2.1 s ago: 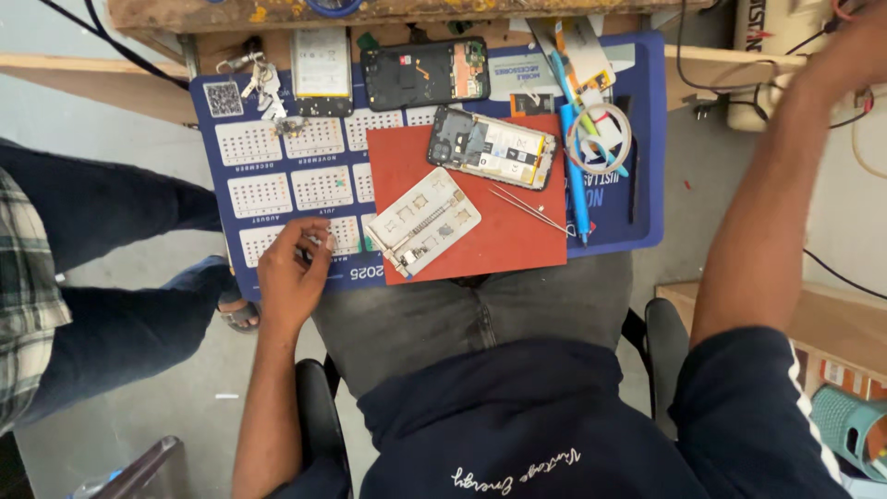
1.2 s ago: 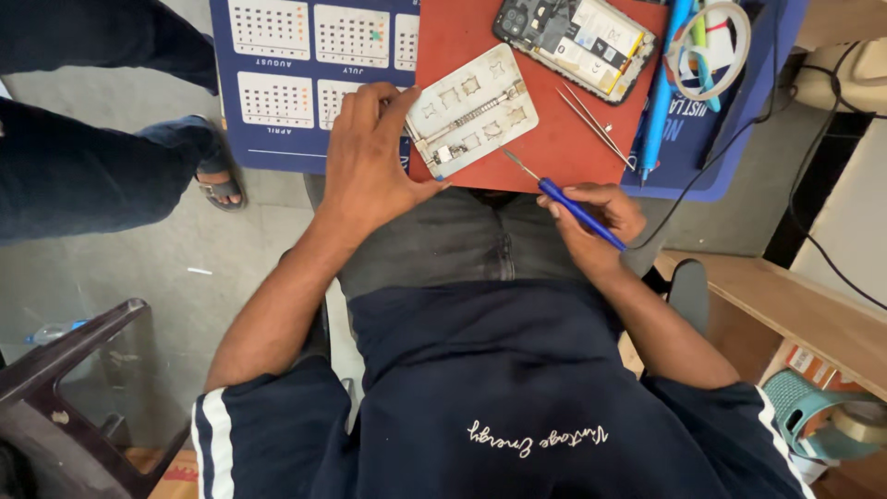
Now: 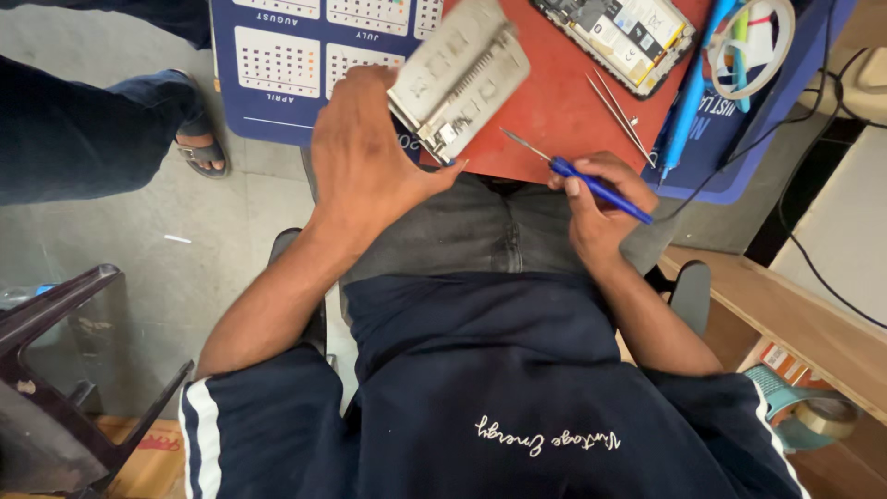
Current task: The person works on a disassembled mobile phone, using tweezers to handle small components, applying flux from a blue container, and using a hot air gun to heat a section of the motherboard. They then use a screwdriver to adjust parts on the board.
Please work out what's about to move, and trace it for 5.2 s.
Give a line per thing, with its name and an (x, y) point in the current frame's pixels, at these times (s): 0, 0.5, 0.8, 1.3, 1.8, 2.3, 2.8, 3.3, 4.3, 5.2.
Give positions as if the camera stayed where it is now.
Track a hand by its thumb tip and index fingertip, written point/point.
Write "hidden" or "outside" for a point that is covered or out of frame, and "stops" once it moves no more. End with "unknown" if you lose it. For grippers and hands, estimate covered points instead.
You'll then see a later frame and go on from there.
blue-handled soldering iron: (586, 182) (555, 179) (546, 182) (540, 184) (541, 183) (534, 189) (530, 189) (532, 188) stops
left hand: (455, 154)/(395, 75) (456, 163)/(389, 78) (454, 167)/(383, 76) (450, 165)/(379, 77) (448, 163)/(372, 87) stops
right hand: (569, 175)/(575, 168) (538, 175)/(541, 161) (532, 181)/(534, 165) (524, 182)/(527, 167) (523, 184)/(528, 168) (517, 187)/(522, 172) (515, 188)/(522, 173) (514, 187)/(523, 173) (516, 189)/(523, 174) (525, 187)/(531, 172)

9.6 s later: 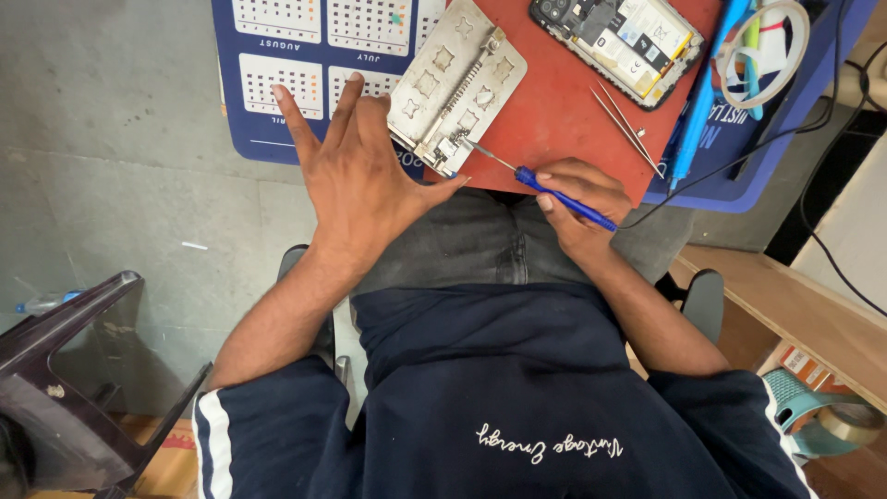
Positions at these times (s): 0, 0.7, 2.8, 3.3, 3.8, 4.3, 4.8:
silver metal circuit board holder: (457, 89) (460, 89) (346, 104) (388, 112) (430, 124) (474, 122) (502, 119)
left hand: (458, 174)/(381, 104) (460, 170)/(387, 107) (327, 165)/(288, 75) (361, 173)/(327, 88) (394, 179)/(377, 91) (427, 165)/(427, 80) (445, 167)/(451, 59)

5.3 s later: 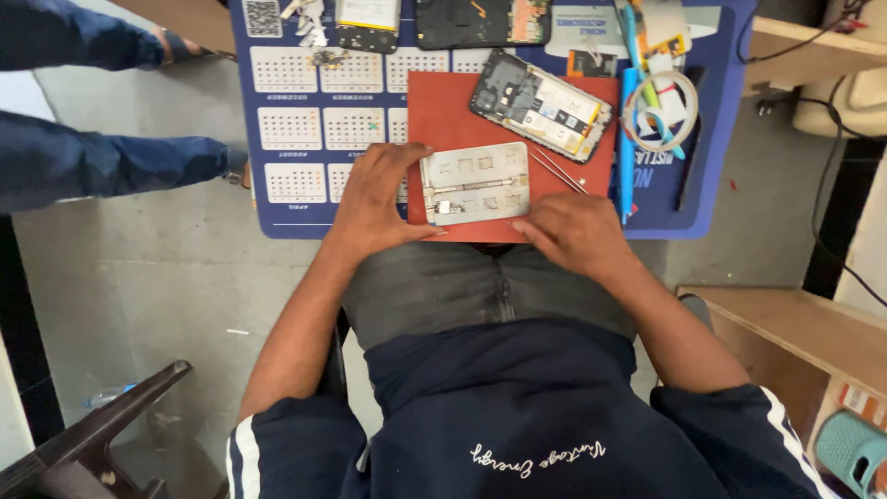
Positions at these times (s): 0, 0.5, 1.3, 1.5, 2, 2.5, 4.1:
metal tweezers: (561, 175) (566, 172) (579, 178) (579, 180) (566, 178) (573, 181) (573, 181)
left hand: (437, 234)/(426, 151) (446, 239)/(426, 165) (454, 239)/(434, 171) (453, 240)/(431, 171) (441, 241)/(417, 176) (437, 245)/(415, 175) unknown
right hand: (521, 222)/(540, 221) (558, 180)/(570, 172) (577, 177)/(587, 180) (573, 179)/(584, 182) (556, 180)/(566, 175) (632, 149)/(644, 130) (616, 144)/(628, 126)

